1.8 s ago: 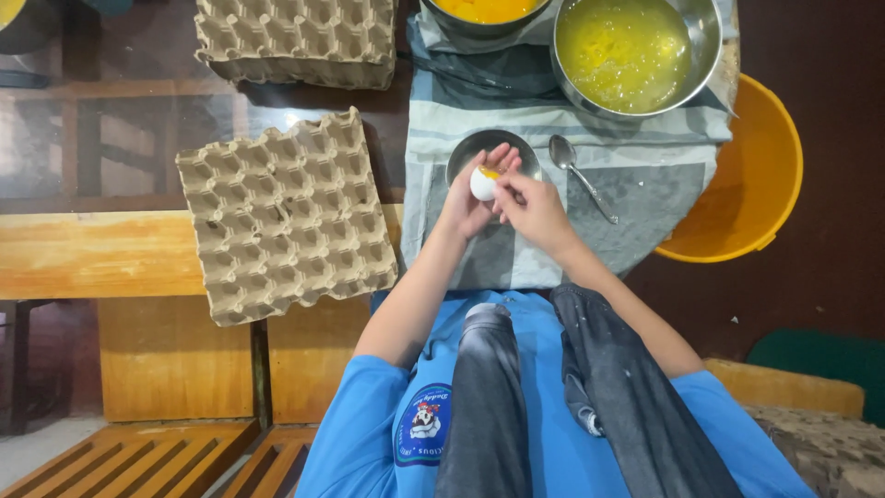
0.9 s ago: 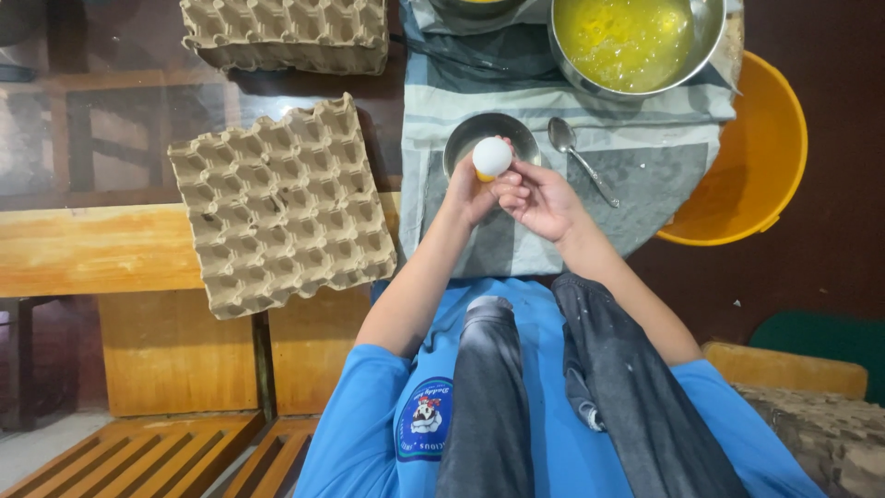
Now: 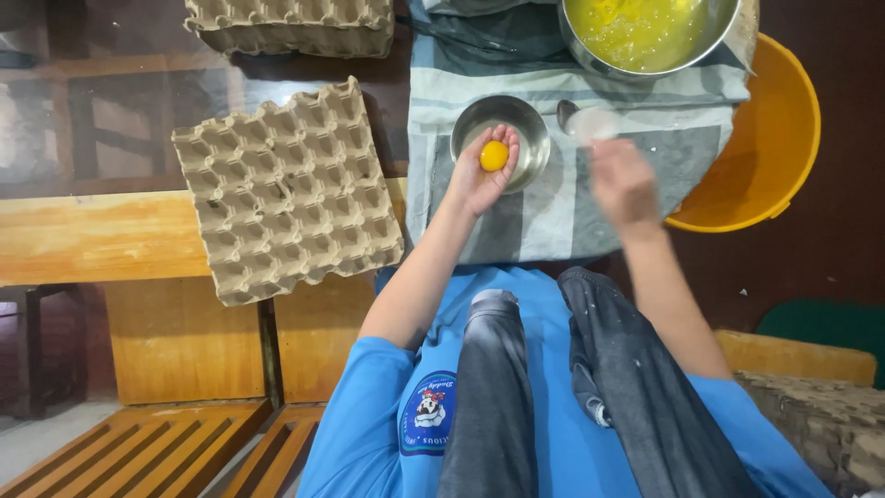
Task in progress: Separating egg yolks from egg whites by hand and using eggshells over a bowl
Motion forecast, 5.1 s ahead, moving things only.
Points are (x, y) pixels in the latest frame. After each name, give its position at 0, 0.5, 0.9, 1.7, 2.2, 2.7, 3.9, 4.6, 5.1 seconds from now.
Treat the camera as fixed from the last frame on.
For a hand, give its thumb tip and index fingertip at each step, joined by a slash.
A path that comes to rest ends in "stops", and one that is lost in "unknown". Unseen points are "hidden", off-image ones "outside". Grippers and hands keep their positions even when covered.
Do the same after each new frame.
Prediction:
white eggshell: (593, 126) (785, 122) hidden hidden hidden hidden hidden hidden hidden
egg yolk: (494, 156) (488, 152) (498, 147) (511, 135) (515, 129) (517, 126) (526, 137) stops
left hand: (491, 129)/(504, 125) (485, 126)/(496, 124) (490, 126)/(508, 119) (471, 129)/(492, 115) (463, 140)/(485, 125) (460, 140)/(479, 128) (514, 162)/(492, 120) (480, 202)/(483, 171) (501, 183)/(500, 130)
right hand: (598, 153)/(593, 149) (776, 138)/(774, 134) (598, 97)/(582, 95) (529, 111)/(502, 103) (534, 106)/(512, 100) (537, 104)/(516, 97) (546, 121)/(522, 111) stops

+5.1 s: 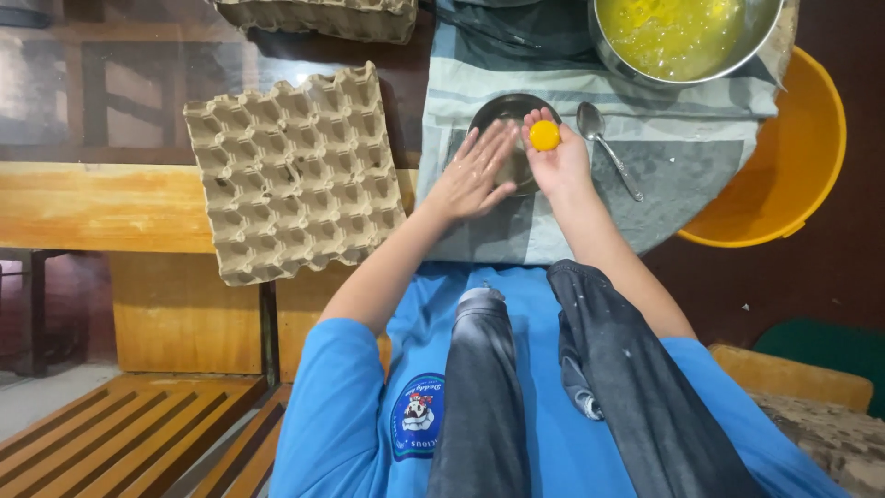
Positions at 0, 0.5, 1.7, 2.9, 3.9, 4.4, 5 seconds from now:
egg yolk: (543, 134) (538, 134) (497, 150) (485, 145) outside hidden hidden
left hand: (516, 183)/(520, 128) (495, 119)/(507, 110) (488, 123)/(516, 114) (474, 120)/(498, 105) outside unknown
right hand: (566, 122)/(545, 112) (562, 112)/(534, 103) (582, 132)/(590, 79) (611, 101)/(543, 108) (559, 144)/(555, 119) (551, 150)/(547, 128) (552, 150)/(548, 146)

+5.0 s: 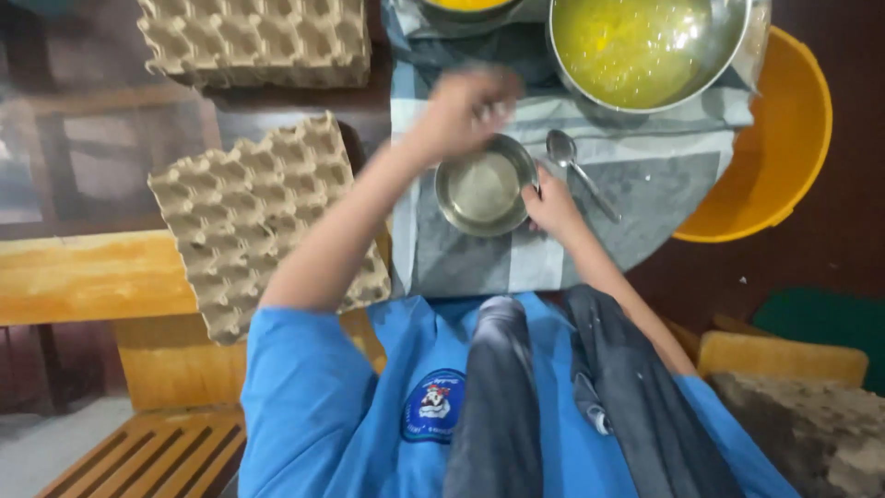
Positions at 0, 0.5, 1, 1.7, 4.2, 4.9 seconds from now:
small steel bowl: (485, 185) (484, 187) (487, 191) (545, 140) (700, 3) (494, 193)
white egg: hidden hidden hidden outside (410, 232) (422, 250)
left hand: (511, 112)/(514, 106) (461, 249)/(475, 200) (370, 143)/(365, 165) outside (413, 201)/(422, 178) (422, 221)/(425, 201)
right hand: (525, 185)/(521, 178) (521, 186)/(522, 151) (529, 190)/(519, 160) (579, 153)/(589, 122) outside (533, 185)/(527, 175)

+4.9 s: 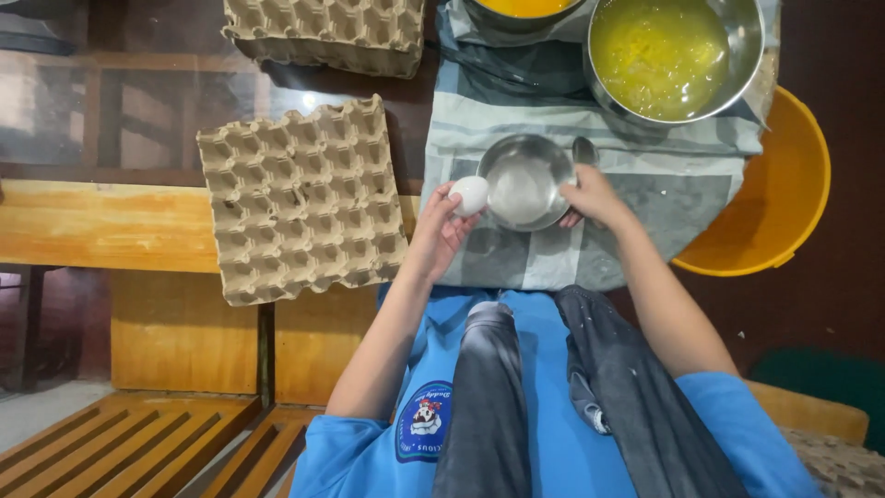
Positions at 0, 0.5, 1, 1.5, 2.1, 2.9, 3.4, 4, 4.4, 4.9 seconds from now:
metal spoon: (585, 155) (585, 155) (603, 194) (562, 189) (556, 186) (589, 163) (596, 183) (609, 201) stops
white egg: (469, 195) (481, 192) (499, 183) (519, 168) (518, 178) (522, 171) (530, 176) (534, 182) (535, 185) (535, 192)
left hand: (457, 195)/(460, 181) (471, 195)/(478, 175) (495, 191)/(497, 165) (516, 170)/(517, 146) (518, 177)/(519, 153) (516, 172)/(522, 149) (523, 185)/(532, 154) (527, 190)/(535, 163) (528, 194)/(536, 168) (534, 200)/(542, 167)
right hand: (558, 187)/(552, 179) (609, 183)/(622, 174) (611, 193)/(615, 191) (571, 198)/(568, 194) (565, 204)/(556, 195) (594, 183)/(590, 171) (585, 189)/(592, 164) (525, 194)/(534, 161) (528, 199)/(534, 167) (532, 206)/(531, 182)

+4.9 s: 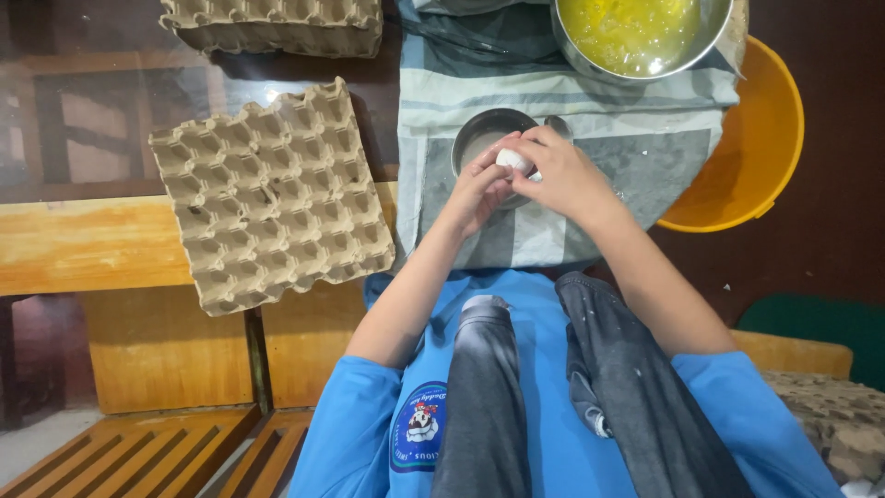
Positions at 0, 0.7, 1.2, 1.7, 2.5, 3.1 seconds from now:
white egg: (513, 160) (512, 158) (509, 152) (508, 149) (508, 147) (503, 141)
small eggshell cap: hidden (528, 162) (531, 143) (531, 140) (550, 116) (561, 108)
left hand: (512, 169)/(518, 134) (509, 165)/(515, 138) (498, 159)/(512, 132) (494, 157)/(514, 125) (495, 153)/(517, 126) (492, 150)/(510, 121)
right hand: (511, 176)/(507, 150) (514, 167)/(507, 140) (528, 159)/(518, 114) (528, 157)/(521, 113) (549, 129)/(534, 83) (559, 124)/(553, 71)

